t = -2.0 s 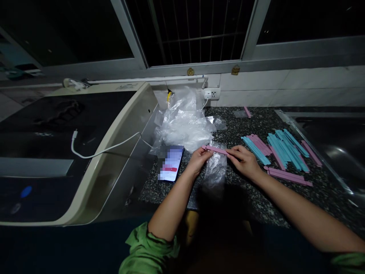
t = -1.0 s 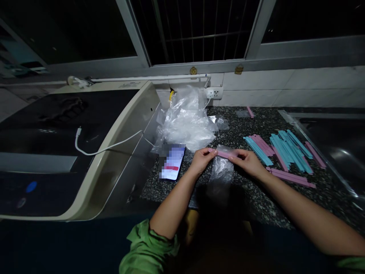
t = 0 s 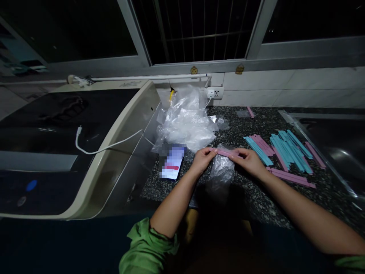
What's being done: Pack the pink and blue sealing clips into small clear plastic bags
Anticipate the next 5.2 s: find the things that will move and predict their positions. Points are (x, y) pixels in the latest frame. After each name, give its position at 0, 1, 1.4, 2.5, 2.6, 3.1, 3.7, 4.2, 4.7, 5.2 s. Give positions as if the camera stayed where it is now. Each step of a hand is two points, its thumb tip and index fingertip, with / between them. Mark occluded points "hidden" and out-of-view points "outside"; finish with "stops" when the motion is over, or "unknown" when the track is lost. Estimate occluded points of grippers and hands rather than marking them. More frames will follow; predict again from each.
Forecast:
pink sealing clip: (225, 154) (239, 137) (224, 152) (204, 138) (204, 138) (221, 151) (245, 127) (263, 109) (259, 111) (261, 112)
small clear plastic bag: (221, 172) (233, 157) (222, 172) (214, 157) (214, 157) (219, 170) (234, 141) (248, 110) stops
left hand: (220, 150)/(220, 153) (230, 168)/(228, 167) (225, 155)/(223, 152) (202, 139)/(203, 137) (202, 139)/(204, 137) (220, 150)/(219, 149) (230, 147)/(229, 144) (243, 112)/(232, 107) (240, 116)/(231, 112) (188, 111)/(188, 109)
right hand: (228, 156)/(229, 157) (245, 142)/(245, 141) (230, 154)/(230, 153) (222, 167)/(227, 171) (222, 167)/(225, 169) (231, 154)/(231, 151) (252, 135)/(255, 136) (263, 113)/(266, 115) (259, 114)/(264, 116) (207, 121)/(208, 118)

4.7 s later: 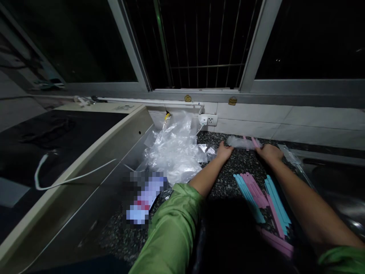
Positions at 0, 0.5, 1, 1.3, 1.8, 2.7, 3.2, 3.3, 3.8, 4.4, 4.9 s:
small clear plastic bag: hidden (184, 151) (182, 150) (195, 163) (222, 211) (216, 220) (216, 231) (215, 237) (211, 251) outside outside
left hand: (234, 147)/(225, 140) (176, 139)/(177, 136) (172, 138)/(174, 140) (180, 151)/(181, 154) (209, 214)/(207, 207) (186, 196)/(186, 187) (180, 208)/(182, 209) (171, 233)/(174, 231) (178, 272)/(187, 267) (180, 240)/(186, 220) (208, 237)/(210, 221)
right hand: (255, 147)/(262, 150) (195, 151)/(197, 147) (195, 145)/(193, 145) (216, 162)/(216, 160) (245, 215)/(238, 205) (244, 234)/(245, 224) (264, 260)/(260, 250) (264, 268)/(260, 259) (242, 252)/(235, 223) outside (287, 272)/(276, 264)

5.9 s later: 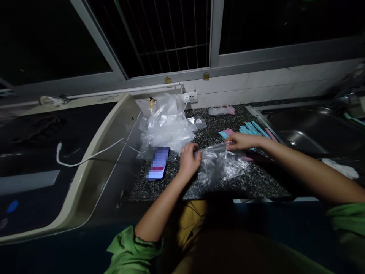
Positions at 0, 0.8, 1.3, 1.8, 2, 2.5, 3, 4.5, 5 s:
small clear plastic bag: (220, 162) (218, 161) (208, 153) (205, 147) (202, 148) (201, 146) (203, 147) (197, 149) (197, 151)
left hand: (200, 153)/(201, 149) (202, 170)/(203, 166) (194, 151)/(192, 151) (193, 148)/(191, 148) (189, 146)/(188, 147) (191, 151)/(191, 149) (187, 150)/(190, 150) (186, 147)/(185, 149) (188, 146)/(185, 151)
right hand: (227, 151)/(231, 150) (210, 151)/(214, 148) (208, 140)/(210, 141) (209, 136)/(212, 136) (209, 143)/(211, 142) (210, 145)/(211, 142) (211, 145)/(214, 143) (199, 128)/(195, 130) (199, 137)/(201, 136)

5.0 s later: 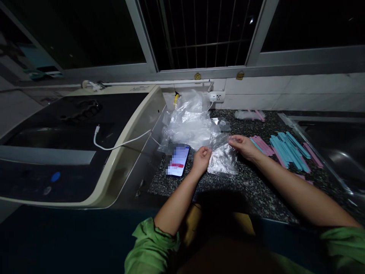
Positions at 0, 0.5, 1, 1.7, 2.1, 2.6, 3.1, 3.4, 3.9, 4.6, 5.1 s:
small clear plastic bag: (222, 155) (222, 152) (224, 156) (225, 161) (220, 159) (222, 163) (226, 161) (228, 167) (225, 164) (225, 158) (227, 159)
left hand: (213, 148)/(209, 152) (212, 149)/(210, 150) (210, 153)/(211, 152) (213, 150)/(214, 147) (210, 149)/(208, 152) (216, 152)/(213, 155) (218, 155)/(214, 156) (222, 160)/(219, 161) (220, 153)/(216, 158) (211, 153)/(204, 150) (222, 156)/(219, 158)
right hand: (228, 141)/(227, 140) (223, 152)/(223, 150) (234, 148)/(232, 147) (228, 154)/(231, 155) (231, 161)/(233, 162) (228, 161)/(228, 161) (230, 154)/(232, 155) (227, 153)/(228, 155) (231, 149)/(228, 148) (231, 147)/(232, 149) (231, 147)/(232, 149)

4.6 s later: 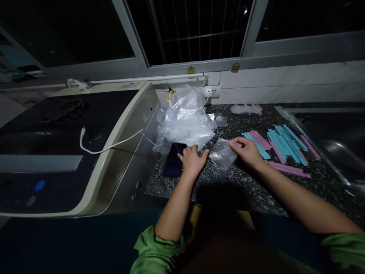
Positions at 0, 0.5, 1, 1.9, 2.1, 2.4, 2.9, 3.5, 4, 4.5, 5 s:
small clear plastic bag: (223, 155) (224, 156) (229, 159) (211, 151) (208, 152) (210, 153) (212, 158) (212, 159) (213, 160) (214, 162) (214, 165)
pink sealing clip: (276, 151) (276, 151) (276, 151) (276, 151) (276, 151) (276, 151) (276, 150) (265, 138) (217, 148) (214, 152) (216, 154)
left hand: (209, 150)/(201, 147) (220, 153)/(216, 155) (223, 159)/(217, 163) (210, 144)/(208, 142) (208, 144)/(204, 143) (210, 146)/(207, 145) (214, 151)/(210, 150) (214, 151)/(211, 150) (215, 153)/(212, 150) (217, 156)/(214, 153) (217, 152)/(216, 153)
right hand: (228, 143)/(230, 145) (228, 143)/(230, 145) (229, 142)/(231, 145) (216, 163)/(222, 165) (237, 157)/(237, 156) (288, 158)/(287, 161) (275, 157)/(287, 163) (271, 149)/(277, 154) (225, 154)/(226, 156) (225, 155)/(223, 157) (222, 157)/(222, 153)

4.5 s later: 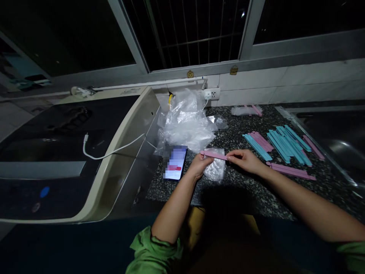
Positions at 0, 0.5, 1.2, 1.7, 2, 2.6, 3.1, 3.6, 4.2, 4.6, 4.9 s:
left hand: (218, 159)/(214, 156) (217, 155)/(216, 156) (212, 154)/(212, 154) (206, 146)/(208, 153) (206, 146)/(208, 153) (205, 145)/(210, 156) (204, 145)/(208, 157) (202, 144)/(207, 155) stops
right hand: (226, 158)/(224, 160) (223, 160)/(223, 155) (225, 157)/(223, 155) (224, 159)/(223, 147) (226, 157)/(224, 151) (227, 157)/(224, 155) (226, 157)/(224, 155) (226, 156)/(224, 153) (226, 152)/(225, 150) (228, 151)/(227, 149) (229, 151)/(228, 148)

